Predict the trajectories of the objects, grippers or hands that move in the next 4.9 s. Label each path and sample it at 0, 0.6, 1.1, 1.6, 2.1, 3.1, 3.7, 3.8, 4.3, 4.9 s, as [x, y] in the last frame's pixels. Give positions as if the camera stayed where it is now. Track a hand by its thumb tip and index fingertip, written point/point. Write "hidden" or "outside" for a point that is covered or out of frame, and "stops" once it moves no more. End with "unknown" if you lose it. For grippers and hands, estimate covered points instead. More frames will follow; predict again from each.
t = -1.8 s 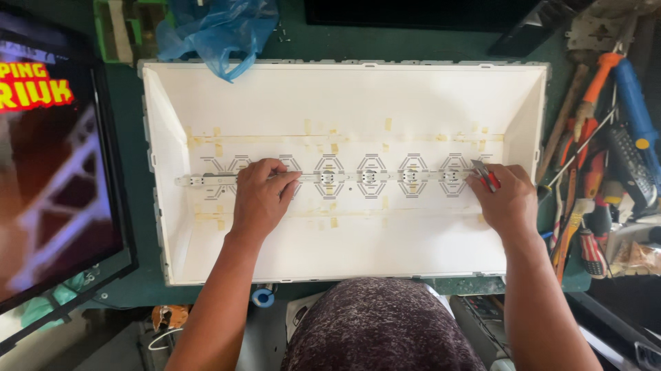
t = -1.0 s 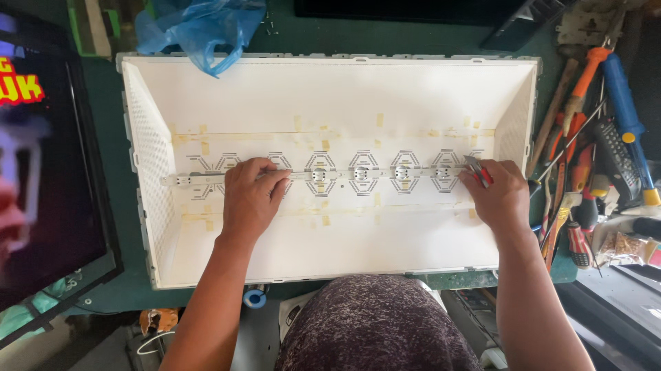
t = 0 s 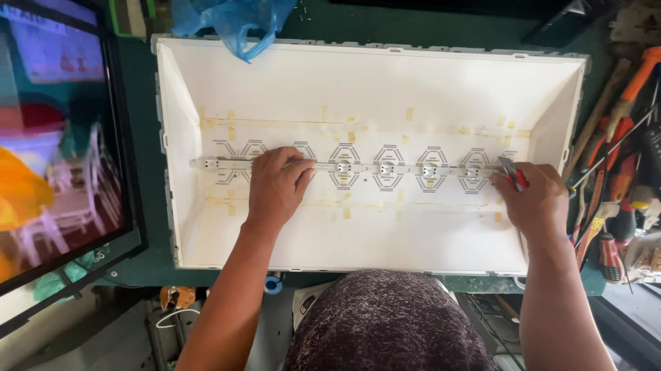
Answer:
red utility knife: [517, 178] [520, 178] [519, 177] [514, 175] [521, 175] [564, 234] [520, 204] [516, 205] [513, 196] [474, 183]
right hand: [497, 178]/[513, 172] [499, 178]/[516, 176] [499, 177]/[516, 175] [491, 176]/[507, 172] [500, 178]/[519, 177] [538, 229]/[554, 227] [498, 209]/[514, 180] [497, 208]/[512, 178] [492, 191]/[500, 170] [388, 171]/[375, 161]

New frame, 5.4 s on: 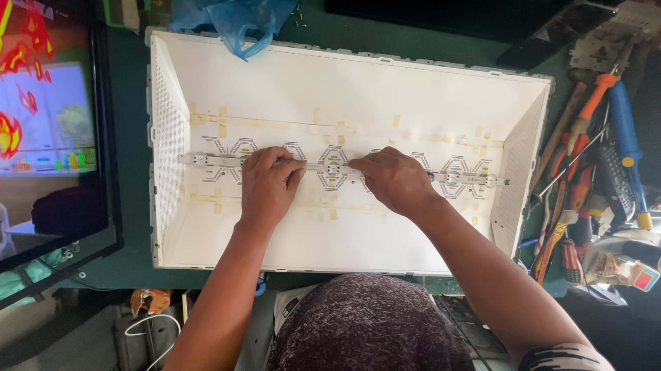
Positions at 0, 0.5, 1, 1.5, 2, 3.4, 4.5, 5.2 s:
red utility knife: [423, 176] [424, 173] [433, 177] [444, 176] [447, 173] [425, 189] [424, 189] [449, 186]
right hand: [370, 173]/[353, 164] [370, 174]/[350, 165] [378, 176]/[357, 167] [388, 176]/[369, 169] [392, 177]/[380, 174] [366, 181]/[354, 176] [367, 183]/[349, 175] [390, 186]/[375, 175]

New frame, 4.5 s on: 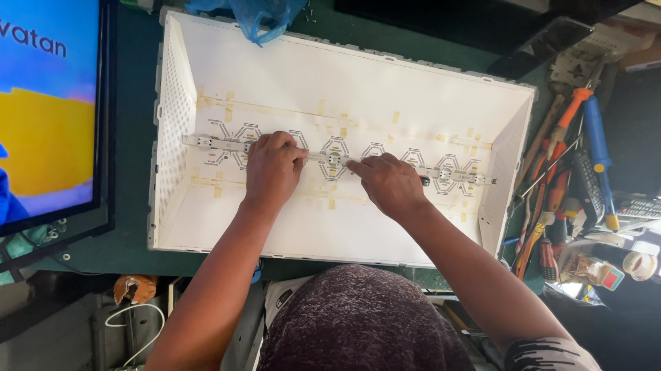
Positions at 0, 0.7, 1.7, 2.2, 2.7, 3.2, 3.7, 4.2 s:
long white LED backlight strip: [344, 161] [343, 156] [350, 158] [350, 201] [346, 204] stops
red utility knife: [421, 180] [444, 180] [426, 167] [409, 205] [415, 216] [421, 203] [398, 184] [390, 172]
left hand: [300, 157]/[305, 154] [300, 158]/[305, 155] [301, 157]/[304, 147] [301, 201]/[305, 193] [345, 160]/[351, 137] [359, 151]/[356, 128] [352, 143]/[345, 127] [359, 142]/[351, 126]
right hand: [368, 174]/[351, 165] [389, 178]/[374, 168] [409, 179]/[413, 148] [407, 216]/[405, 202] [408, 229]/[408, 204] [413, 213]/[414, 190] [390, 187]/[388, 169] [384, 180]/[381, 164]

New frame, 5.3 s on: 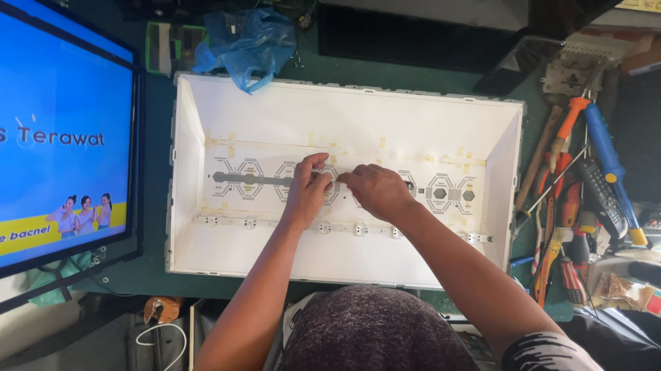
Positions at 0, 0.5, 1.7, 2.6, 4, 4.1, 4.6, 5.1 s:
red utility knife: [407, 184] [405, 185] [412, 203] [406, 199] [391, 202] [385, 196] [433, 193] [432, 184]
left hand: [327, 175]/[326, 161] [327, 175]/[327, 160] [330, 171]/[329, 155] [331, 173]/[332, 154] [349, 195]/[347, 182] [350, 197]/[350, 189] [346, 190]/[347, 187] [346, 188]/[346, 186]
right hand: [352, 188]/[347, 182] [357, 191]/[345, 185] [358, 199]/[350, 193] [355, 197]/[344, 193] [389, 203]/[383, 193] [385, 199]/[378, 189] [379, 192]/[370, 187] [381, 189]/[370, 187]

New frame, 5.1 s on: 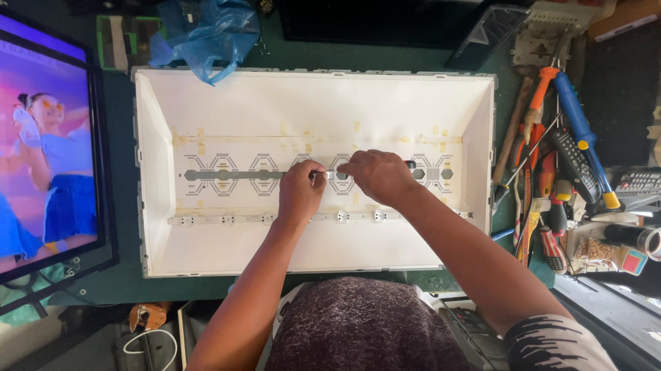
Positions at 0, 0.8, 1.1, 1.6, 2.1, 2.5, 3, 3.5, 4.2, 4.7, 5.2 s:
long white LED backlight strip: [323, 216] [323, 216] [323, 216] [323, 216] [323, 216] [323, 216] [323, 216] [323, 218] [318, 211] [320, 183] [322, 179]
red utility knife: [407, 164] [411, 180] [410, 179] [414, 184] [421, 189] [437, 246] [404, 298] [422, 287] [433, 216] [437, 186] [438, 180]
left hand: [322, 175]/[322, 173] [323, 173]/[322, 171] [323, 173]/[322, 170] [321, 172]/[321, 171] [321, 172]/[319, 169] [288, 231]/[289, 224] [238, 345]/[243, 326] [261, 237]/[267, 221] [260, 221]/[268, 210] [269, 191]/[274, 182] [273, 183]/[277, 175]
right hand: [357, 173]/[345, 171] [357, 181]/[346, 179] [357, 181]/[344, 179] [363, 185]/[350, 182] [367, 184]/[355, 180] [422, 245]/[428, 228] [393, 298]/[391, 282] [411, 289]/[413, 273] [424, 228]/[428, 203] [430, 195]/[431, 181] [431, 184]/[433, 171]

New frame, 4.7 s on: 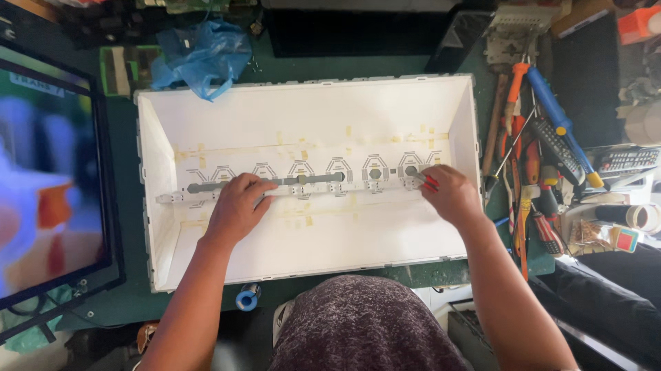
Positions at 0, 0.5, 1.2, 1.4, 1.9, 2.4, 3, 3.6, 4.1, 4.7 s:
red utility knife: [430, 180] [430, 175] [435, 173] [439, 174] [440, 175] [443, 176] [494, 169] [470, 165] [471, 168] [456, 168]
left hand: [270, 197]/[274, 188] [273, 189]/[277, 182] [168, 207]/[168, 191] [169, 204]/[173, 194] [172, 200]/[174, 190] [180, 199]/[180, 193] [179, 201]/[179, 190] [177, 200]/[177, 191] [174, 201]/[176, 192] [158, 201]/[159, 193]
right hand: [425, 189]/[423, 176] [425, 179]/[425, 167] [426, 178]/[433, 166] [429, 179]/[436, 168] [430, 178]/[437, 167] [436, 179]/[441, 164] [473, 176]/[484, 168] [465, 175]/[473, 161] [462, 177]/[470, 164] [447, 177]/[456, 165]

